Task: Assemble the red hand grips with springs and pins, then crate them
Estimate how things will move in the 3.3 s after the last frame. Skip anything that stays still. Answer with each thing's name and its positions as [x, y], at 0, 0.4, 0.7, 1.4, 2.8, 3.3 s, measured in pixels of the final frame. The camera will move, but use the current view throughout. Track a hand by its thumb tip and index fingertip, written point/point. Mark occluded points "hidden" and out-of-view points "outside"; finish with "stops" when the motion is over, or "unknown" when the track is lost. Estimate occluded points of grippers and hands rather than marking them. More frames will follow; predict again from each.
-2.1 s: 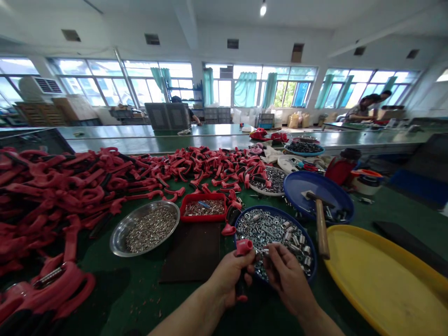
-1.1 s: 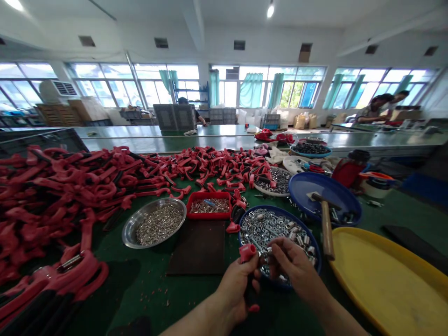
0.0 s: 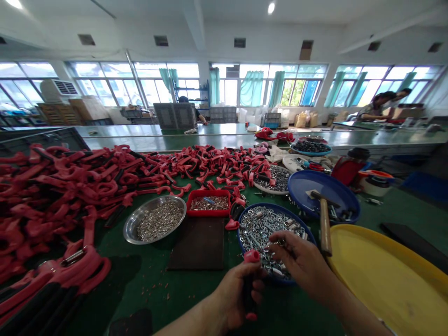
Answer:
red and black grip handle with socket end: [250, 283] [251, 285] [254, 292] [238, 267] [231, 251] [238, 263]
steel coil spring: [270, 248] [262, 256] [261, 273] [240, 236] [235, 237] [248, 239]
wooden-handled hammer: [324, 220] [324, 220] [324, 220] [324, 220] hidden [347, 232]
left hand: [259, 261]/[261, 268] [267, 282]/[260, 275] [259, 300]/[260, 295] [241, 236]/[246, 247] [237, 235]/[239, 247] [243, 235]/[247, 240]
right hand: [271, 246]/[267, 243] [263, 257]/[259, 258] [259, 255]/[260, 260] [253, 234]/[248, 224] unknown

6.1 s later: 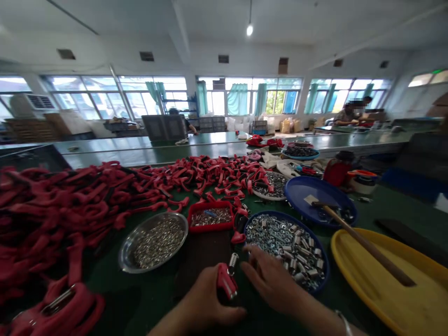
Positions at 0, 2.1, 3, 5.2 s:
red and black grip handle with socket end: [225, 282] [212, 260] [211, 259] [219, 271]
steel coil spring: [233, 260] [226, 260] [226, 259] [233, 245]
wooden-handled hammer: [356, 236] [296, 234] [250, 251] [257, 206]
left hand: [240, 311]/[229, 281] [212, 249]/[213, 249] [217, 278]/[208, 255] [161, 195]/[161, 201]
right hand: [241, 264]/[238, 257] [303, 259]/[303, 248] [273, 281]/[260, 255] [223, 245]/[224, 250]

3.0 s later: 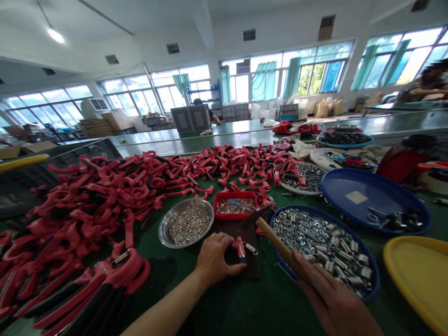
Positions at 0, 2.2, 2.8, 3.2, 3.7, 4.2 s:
red and black grip handle with socket end: [237, 246] [245, 259] [247, 279] [247, 289] [244, 295] [244, 301]
red and black grip handle with hooked end: hidden [168, 185] [204, 232] [233, 270] [234, 274] [242, 285]
steel coil spring: [251, 248] [258, 236] [266, 255] [255, 263] [252, 268] [248, 287]
wooden-handled hammer: [280, 246] [288, 199] stops
left hand: [243, 266]/[233, 243] [191, 182]/[191, 187] unknown
right hand: [306, 282]/[291, 252] [249, 235]/[251, 240] [251, 259]/[256, 263] [245, 270]/[244, 268] [242, 275]/[239, 282] [247, 298]/[238, 281]

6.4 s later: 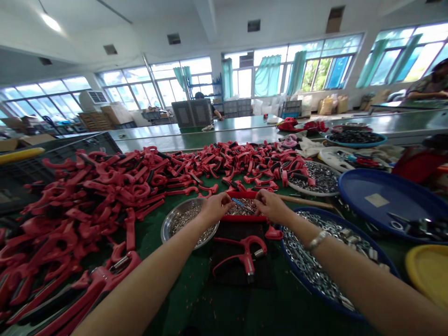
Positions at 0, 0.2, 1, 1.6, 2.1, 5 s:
red and black grip handle with socket end: [238, 259] [238, 259] [247, 262] [246, 264] [247, 262] [232, 257]
red and black grip handle with hooked end: [245, 243] [245, 243] [250, 242] [249, 243] [249, 242] [246, 272]
steel coil spring: [251, 278] [251, 278] hidden hidden hidden [247, 247]
left hand: [236, 206]/[231, 207] [246, 236]/[243, 236] [252, 254]/[248, 250] [256, 297]/[250, 248] [256, 296]/[250, 248] [231, 233]/[234, 249]
right hand: [255, 203]/[254, 205] [263, 234]/[262, 237] [273, 247]/[265, 247] [273, 251]/[259, 246] [277, 263]/[263, 246] [253, 241]/[252, 245]

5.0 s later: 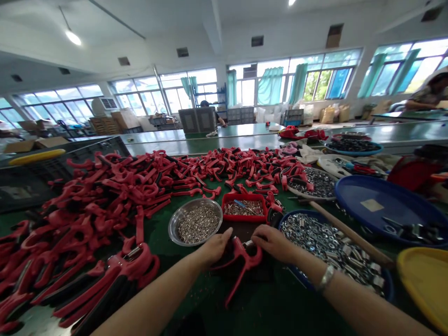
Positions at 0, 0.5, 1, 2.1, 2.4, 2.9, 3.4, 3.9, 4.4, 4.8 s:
small blue-handled tool: [241, 204] [241, 203] [253, 186] [266, 237] [268, 240] [265, 229] [274, 215] [248, 196] stops
left hand: [233, 228]/[236, 245] [236, 246]/[232, 231] [237, 245]/[232, 231] [233, 246]/[232, 231] [234, 246]/[232, 231] [232, 244]/[232, 231] [228, 240]/[229, 230] [200, 229]/[199, 230] [196, 225]/[197, 225] [199, 222]/[201, 222]
right hand: [253, 237]/[253, 242] [243, 206]/[246, 203] [250, 194]/[249, 191] [254, 241]/[255, 239] [255, 242]/[257, 239] [250, 231]/[256, 231] [260, 216]/[262, 216] [228, 211]/[229, 210] [206, 222]/[209, 221] [211, 220]/[210, 220]

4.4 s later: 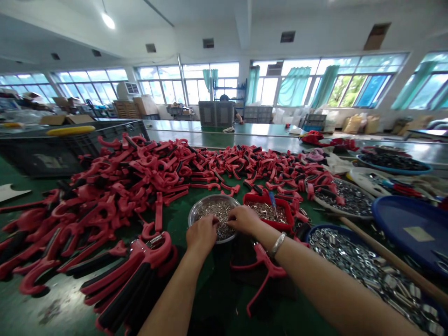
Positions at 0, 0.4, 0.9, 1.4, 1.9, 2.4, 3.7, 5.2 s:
red and black grip handle with socket end: [252, 261] [252, 261] [262, 257] [261, 256] [263, 260] hidden [257, 255] [254, 256]
left hand: [217, 223]/[217, 223] [222, 221]/[222, 221] [265, 255]/[263, 256] [263, 255]/[261, 255] [270, 247]/[268, 253] [276, 249]/[269, 264] [252, 255]/[255, 256] [252, 258]/[252, 258]
right hand: [227, 222]/[229, 220] [234, 221]/[232, 220] [286, 251]/[281, 251] [288, 253]/[281, 253] [284, 248]/[276, 243] [271, 261]/[266, 255] [271, 261]/[269, 261] [274, 264]/[269, 266]

